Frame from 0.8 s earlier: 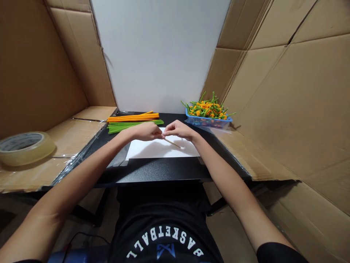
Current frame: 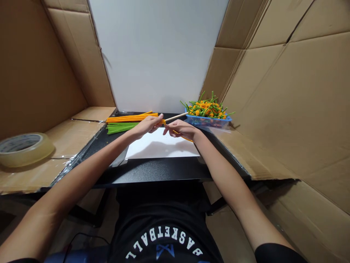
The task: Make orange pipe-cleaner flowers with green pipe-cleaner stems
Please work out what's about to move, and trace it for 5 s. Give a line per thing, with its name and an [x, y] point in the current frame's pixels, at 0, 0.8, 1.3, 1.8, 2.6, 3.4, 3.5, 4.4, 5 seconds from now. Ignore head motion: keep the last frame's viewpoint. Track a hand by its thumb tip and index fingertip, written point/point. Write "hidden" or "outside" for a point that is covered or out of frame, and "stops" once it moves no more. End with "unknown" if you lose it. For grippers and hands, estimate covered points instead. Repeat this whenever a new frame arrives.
thin wooden stick: [173, 118] [166, 122] [169, 123] [167, 139] [169, 123] [166, 121] [166, 120] [164, 129] [170, 133]
orange pipe cleaner: [173, 131] [172, 133] [170, 133] [164, 133] [172, 134] [162, 129] [163, 129] [170, 131] [172, 127]
left hand: [165, 115]/[155, 126] [159, 123]/[155, 129] [162, 121]/[154, 130] [165, 137]/[154, 140] [166, 121]/[153, 130] [158, 114]/[150, 128] [160, 114]/[150, 127] [160, 127]/[151, 131] [164, 132]/[152, 136]
right hand: [163, 126]/[164, 134] [162, 128]/[161, 133] [165, 132]/[166, 137] [164, 131]/[167, 135] [162, 131]/[163, 137] [161, 132]/[161, 137] [161, 131]/[163, 136] [163, 128]/[163, 132] [165, 125]/[170, 129]

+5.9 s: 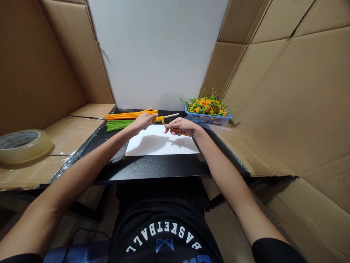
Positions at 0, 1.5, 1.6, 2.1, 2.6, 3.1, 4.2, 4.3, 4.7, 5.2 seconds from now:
thin wooden stick: [166, 117] [172, 123] [173, 121] [172, 123] [172, 121] [169, 130] [175, 129] [174, 132] [167, 116] [173, 126]
orange pipe cleaner: [163, 122] [166, 123] [167, 122] [166, 127] [167, 122] [168, 126] [170, 129] [170, 130] [165, 116] [169, 126]
left hand: [159, 114]/[151, 123] [166, 118]/[154, 126] [167, 117]/[154, 125] [168, 122]/[152, 126] [168, 123]/[152, 126] [164, 125]/[153, 132] [169, 125]/[155, 133] [167, 128]/[156, 135] [161, 113]/[154, 122] [167, 124]/[152, 131]
right hand: [163, 126]/[166, 132] [166, 124]/[170, 128] [166, 124]/[170, 127] [164, 129]/[166, 132] [167, 121]/[171, 124] [169, 118]/[172, 123] [171, 125]/[175, 126] [171, 125]/[174, 126] [169, 122]/[169, 124] [171, 121]/[176, 124]

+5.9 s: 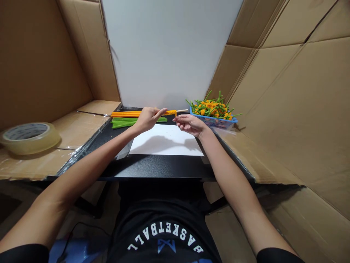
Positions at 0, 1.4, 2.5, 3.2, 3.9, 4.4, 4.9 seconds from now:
thin wooden stick: [175, 112] [171, 117] [170, 123] [169, 124] [167, 128] stops
orange pipe cleaner: [172, 113] [167, 118] [166, 123] [165, 123] [165, 127] [165, 128] [166, 130]
left hand: [169, 107]/[157, 121] [165, 113]/[155, 123] [164, 119]/[153, 128] [157, 123]/[154, 124] [156, 126]/[154, 126] [158, 129]/[156, 129] [160, 130]/[159, 131]
right hand: [173, 118]/[174, 121] [173, 116]/[172, 118] [171, 122]/[169, 124] [176, 125]/[175, 126] [172, 130]/[171, 130] [170, 130]/[171, 130] [167, 131]/[169, 131]

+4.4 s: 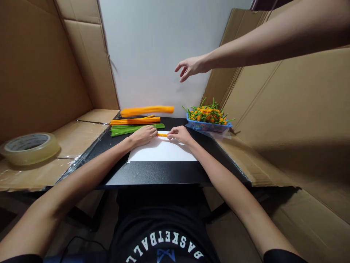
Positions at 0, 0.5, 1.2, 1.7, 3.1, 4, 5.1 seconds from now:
thin wooden stick: [165, 135] [165, 137] [165, 138] [166, 136] [168, 134] [180, 130] [187, 128]
orange pipe cleaner: [162, 135] [164, 137] [163, 138] [164, 136] hidden [149, 136] [150, 137]
left hand: [156, 136]/[154, 136] [158, 137]/[157, 138] [160, 138]/[159, 139] [162, 137]/[159, 136] [163, 137]/[161, 138] [151, 128]/[149, 126] [126, 121]/[128, 123]
right hand: [167, 137]/[168, 136] [165, 138]/[167, 138] [164, 138]/[166, 139] [166, 137]/[167, 136] [162, 136]/[166, 138] [187, 133]/[186, 133] [157, 129]/[154, 127]

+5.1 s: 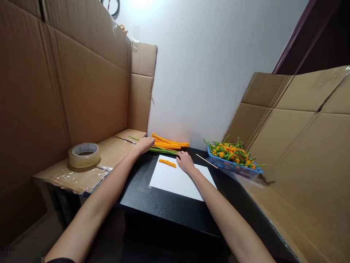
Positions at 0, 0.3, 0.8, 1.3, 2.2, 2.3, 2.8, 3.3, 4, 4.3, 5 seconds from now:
orange pipe cleaner: [167, 163] [167, 163] [167, 163] [167, 163] [174, 155] [176, 155] [181, 154] [183, 156] stops
green pipe cleaner: [143, 142] [134, 136] [199, 145] [189, 151] [188, 154] stops
left hand: [152, 144]/[152, 146] [145, 138]/[145, 140] [197, 146]/[192, 143] [192, 152]/[187, 149] [181, 157]/[176, 157] [182, 157]/[177, 157] [186, 155]/[180, 158] [188, 155]/[182, 159] [190, 155]/[184, 162] stops
right hand: [177, 157]/[175, 154] [178, 157]/[176, 155] [180, 154]/[180, 154] [178, 161]/[178, 160] [193, 150]/[194, 151] [193, 150]/[194, 151] [191, 150]/[193, 151] [186, 154]/[188, 155] [187, 153]/[188, 157] [190, 150]/[190, 154] [187, 152]/[187, 155]

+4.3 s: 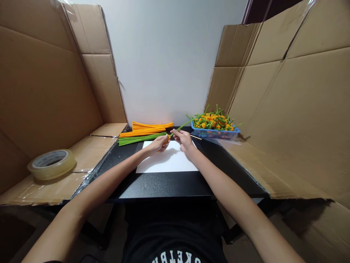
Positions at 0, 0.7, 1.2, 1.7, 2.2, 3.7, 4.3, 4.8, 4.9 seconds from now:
orange pipe cleaner: [168, 137] [170, 138] [172, 137] [165, 142] [160, 142] [159, 146] [164, 139] [168, 135] [167, 134]
green pipe cleaner: [173, 134] [171, 133] [182, 135] [172, 148] [167, 147] [165, 149] [167, 147] stops
left hand: [170, 133]/[168, 142] [171, 133]/[168, 142] [169, 141]/[166, 137] [167, 130]/[165, 133] [164, 133]/[163, 135] [166, 136]/[163, 137] [168, 139]/[167, 133] [167, 138]/[168, 136] [165, 137]/[167, 134]
right hand: [171, 129]/[172, 132] [168, 131]/[169, 134] [194, 127]/[197, 126] [174, 131]/[172, 127] [174, 132]/[168, 131] [170, 137]/[165, 137] [174, 133]/[170, 132] [171, 136]/[167, 134] [170, 136]/[168, 131]

